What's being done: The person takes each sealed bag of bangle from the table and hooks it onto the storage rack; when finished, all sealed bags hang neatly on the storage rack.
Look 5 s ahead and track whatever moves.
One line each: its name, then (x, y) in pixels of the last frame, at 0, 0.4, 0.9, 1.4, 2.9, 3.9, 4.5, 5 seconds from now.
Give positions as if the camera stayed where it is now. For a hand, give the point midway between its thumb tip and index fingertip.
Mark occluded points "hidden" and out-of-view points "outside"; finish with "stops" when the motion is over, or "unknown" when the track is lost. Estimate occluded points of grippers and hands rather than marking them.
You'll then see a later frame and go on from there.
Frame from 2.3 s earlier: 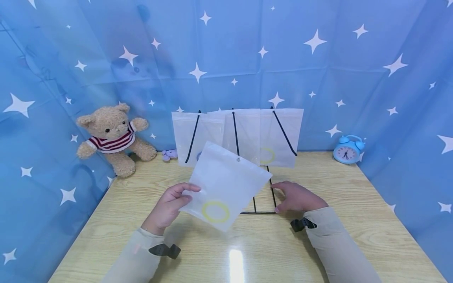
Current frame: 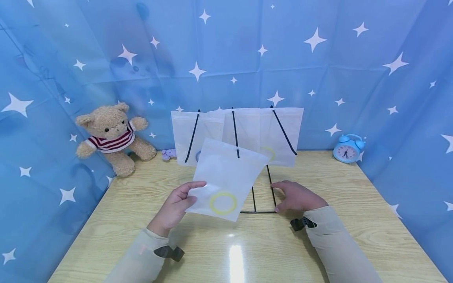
translucent sealed bag with yellow bangle: (226, 179) (228, 177) (228, 176) (228, 175) (230, 168) (230, 160) (230, 159) (229, 156)
left hand: (206, 192) (207, 192) (208, 192) (209, 191) (213, 183) (215, 175) (216, 172) (214, 170)

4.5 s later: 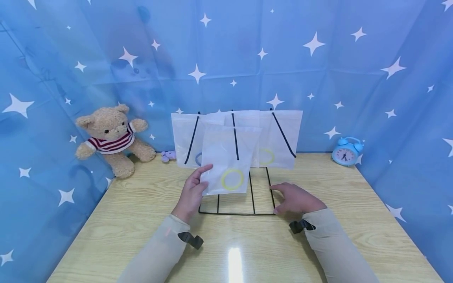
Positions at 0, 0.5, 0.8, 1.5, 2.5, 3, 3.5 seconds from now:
translucent sealed bag with yellow bangle: (229, 160) (228, 158) (228, 158) (229, 155) (230, 149) stops
left hand: (215, 174) (214, 172) (214, 171) (216, 168) (219, 162) stops

